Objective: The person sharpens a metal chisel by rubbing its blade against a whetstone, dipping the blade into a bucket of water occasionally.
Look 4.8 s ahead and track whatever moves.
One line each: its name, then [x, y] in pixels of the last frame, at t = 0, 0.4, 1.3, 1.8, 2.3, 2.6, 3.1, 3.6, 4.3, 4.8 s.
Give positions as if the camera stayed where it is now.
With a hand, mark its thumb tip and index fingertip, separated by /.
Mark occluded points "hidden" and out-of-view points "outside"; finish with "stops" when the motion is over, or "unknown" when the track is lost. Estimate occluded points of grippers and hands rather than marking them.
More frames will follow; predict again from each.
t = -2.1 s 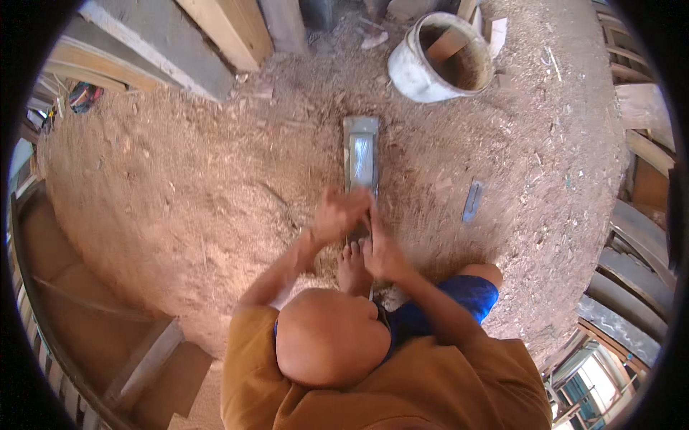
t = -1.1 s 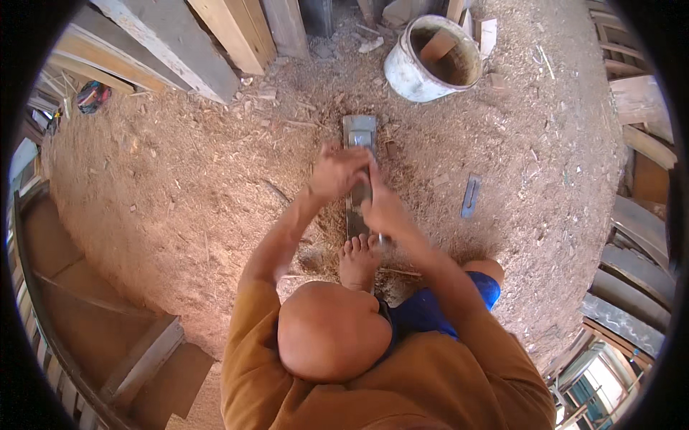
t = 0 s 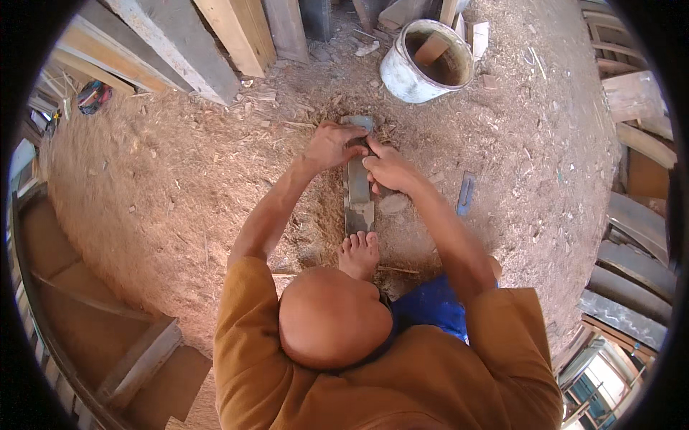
metal chisel with dark handle: [370, 154] [363, 167] [365, 195] [364, 184] [376, 198] [376, 199] [373, 172] [366, 180] [363, 195] [365, 211]
left hand: [360, 159]/[362, 138] [363, 166]/[363, 146] [364, 186]/[363, 166] [365, 179]/[367, 157] [364, 178]/[364, 175] [350, 169]/[357, 171] [346, 156]/[338, 134] [362, 192]/[363, 162] [358, 209]/[359, 184] [341, 186]/[334, 174]
right hand: [365, 175]/[368, 140] [363, 184]/[370, 147] [364, 202]/[373, 162] [362, 196]/[374, 159] [374, 202]/[385, 189] [372, 205]/[376, 174] [378, 180]/[374, 155] [373, 185]/[371, 157] [371, 203]/[367, 173] [366, 213]/[365, 188]

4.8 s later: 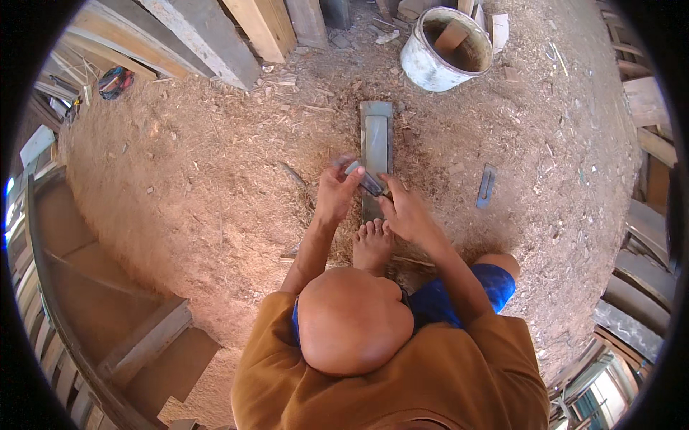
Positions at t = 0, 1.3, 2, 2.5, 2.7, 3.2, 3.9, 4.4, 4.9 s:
metal chisel with dark handle: [383, 197] [381, 196] [394, 191] [407, 191] [434, 199] [457, 208] [461, 202] [420, 185] [418, 189]
left hand: [360, 170]/[353, 158] [364, 165]/[369, 149] [380, 161]/[386, 145] [395, 126]/[393, 106] [455, 72]/[460, 58] [427, 66]/[419, 67] [434, 60]/[431, 55] [437, 140]/[423, 100] [356, 112]/[364, 110]
right hand: [384, 199]/[384, 173] [383, 199]/[372, 205] [393, 196]/[382, 199] [409, 195]/[401, 199] [432, 201]/[427, 207] [455, 208]/[450, 214] [459, 206]/[456, 200] [424, 193]/[424, 178] [412, 201]/[412, 192]

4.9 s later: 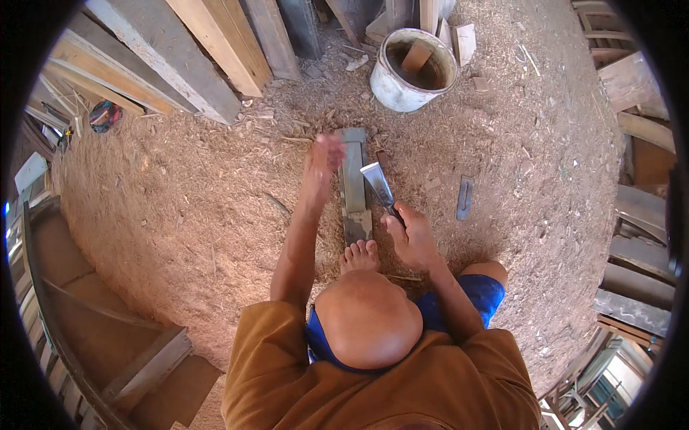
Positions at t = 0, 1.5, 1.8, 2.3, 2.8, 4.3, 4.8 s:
metal chisel with dark handle: [393, 209] [383, 219] [383, 219] [381, 218] [372, 206] [359, 174] [359, 179]
left hand: [328, 141]/[336, 138] [363, 184]/[365, 159] [363, 184]/[369, 159] [361, 184]/[364, 157] [342, 176]/[337, 154] [356, 173]/[357, 154] [358, 177]/[358, 158]
right hand: [387, 221]/[388, 212] [384, 223]/[368, 219] [383, 224]/[367, 220] [380, 230]/[368, 219] [376, 215]/[371, 191] [357, 193]/[363, 160] [360, 194]/[366, 163]

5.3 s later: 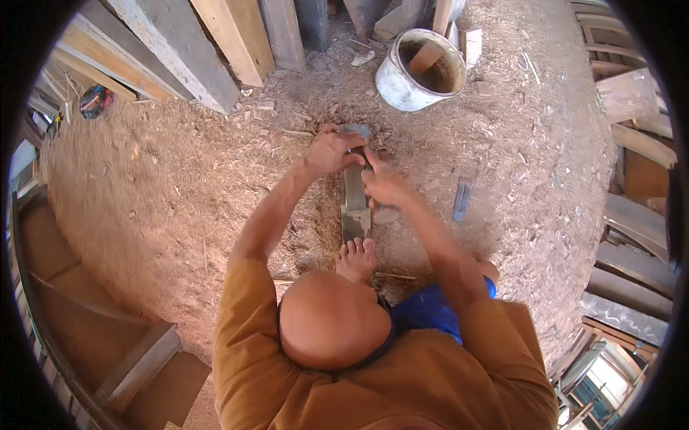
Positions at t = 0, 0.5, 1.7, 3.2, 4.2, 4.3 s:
metal chisel with dark handle: [366, 163] [365, 164] [366, 227] [365, 233] [364, 230] [365, 221]
left hand: [358, 165]/[363, 145] [358, 166]/[361, 145] [364, 215]/[365, 197] [366, 217]/[365, 200] [366, 211]/[366, 196] [365, 204]/[365, 188]
right hand: [363, 182]/[369, 156] [362, 179]/[366, 155] [367, 230]/[373, 197] [365, 232]/[373, 197] [362, 239]/[370, 208] [361, 229]/[369, 197]

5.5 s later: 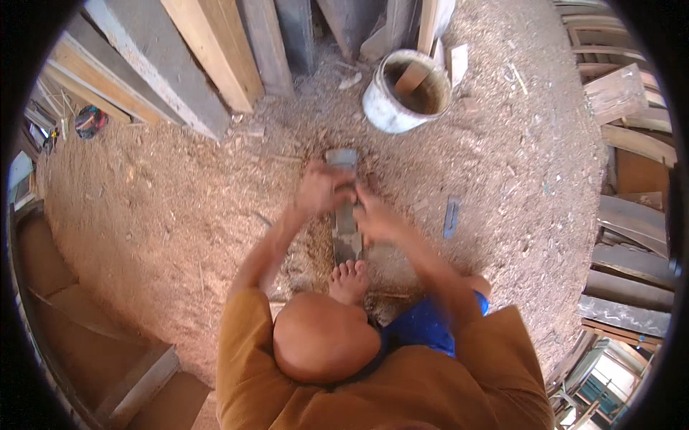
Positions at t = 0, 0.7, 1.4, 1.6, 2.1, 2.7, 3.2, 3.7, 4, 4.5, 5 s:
metal chisel with dark handle: [356, 202] [354, 236] [356, 183] [381, 198] [364, 231] [359, 204] [355, 207] [355, 219] [354, 224] [352, 228] [359, 241]
left hand: [351, 202]/[351, 183] [356, 227]/[356, 208] [351, 181]/[351, 159] [340, 180]/[328, 165] [341, 201]/[347, 203] [322, 176]/[320, 170] [348, 205]/[354, 182] [344, 223]/[353, 199] [342, 229]/[352, 206] [328, 224]/[314, 203] [319, 210]/[330, 207]
right hand: [356, 217]/[360, 189] [356, 242]/[362, 209] [359, 202]/[366, 173] [375, 210]/[384, 186] [363, 236]/[366, 206] [365, 213]/[360, 187] [361, 207]/[357, 187] [364, 227]/[358, 201] [364, 233]/[356, 208] [356, 239]/[353, 212] [356, 246]/[357, 224]

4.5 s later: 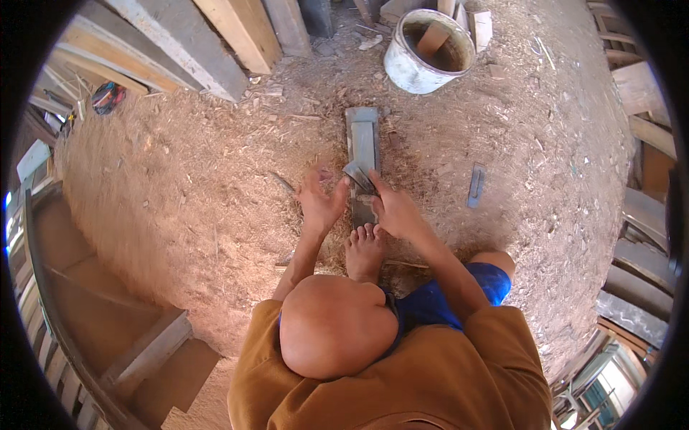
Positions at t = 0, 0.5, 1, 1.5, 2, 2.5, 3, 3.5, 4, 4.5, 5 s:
metal chisel with dark handle: [372, 190] [378, 202] [362, 206] [365, 204] [367, 205] [375, 201] [391, 204] [388, 206] [389, 207] [383, 217] [384, 210]
left hand: [346, 184]/[332, 162] [338, 168]/[349, 166] [345, 173]/[349, 156] [348, 172]/[353, 158] [350, 173]/[356, 159] [356, 170]/[362, 154] [362, 173]/[365, 162] [339, 165]/[358, 175] [349, 170]/[363, 172] [359, 177]/[367, 167] [357, 173]/[359, 164]
right hand: [376, 202]/[374, 173] [375, 208]/[376, 185] [363, 209]/[354, 209] [365, 208]/[356, 210] [368, 208]/[358, 209] [375, 206]/[366, 207] [388, 207]/[388, 196] [385, 212]/[386, 198] [386, 211]/[384, 198] [384, 218]/[371, 211] [390, 220]/[383, 192]

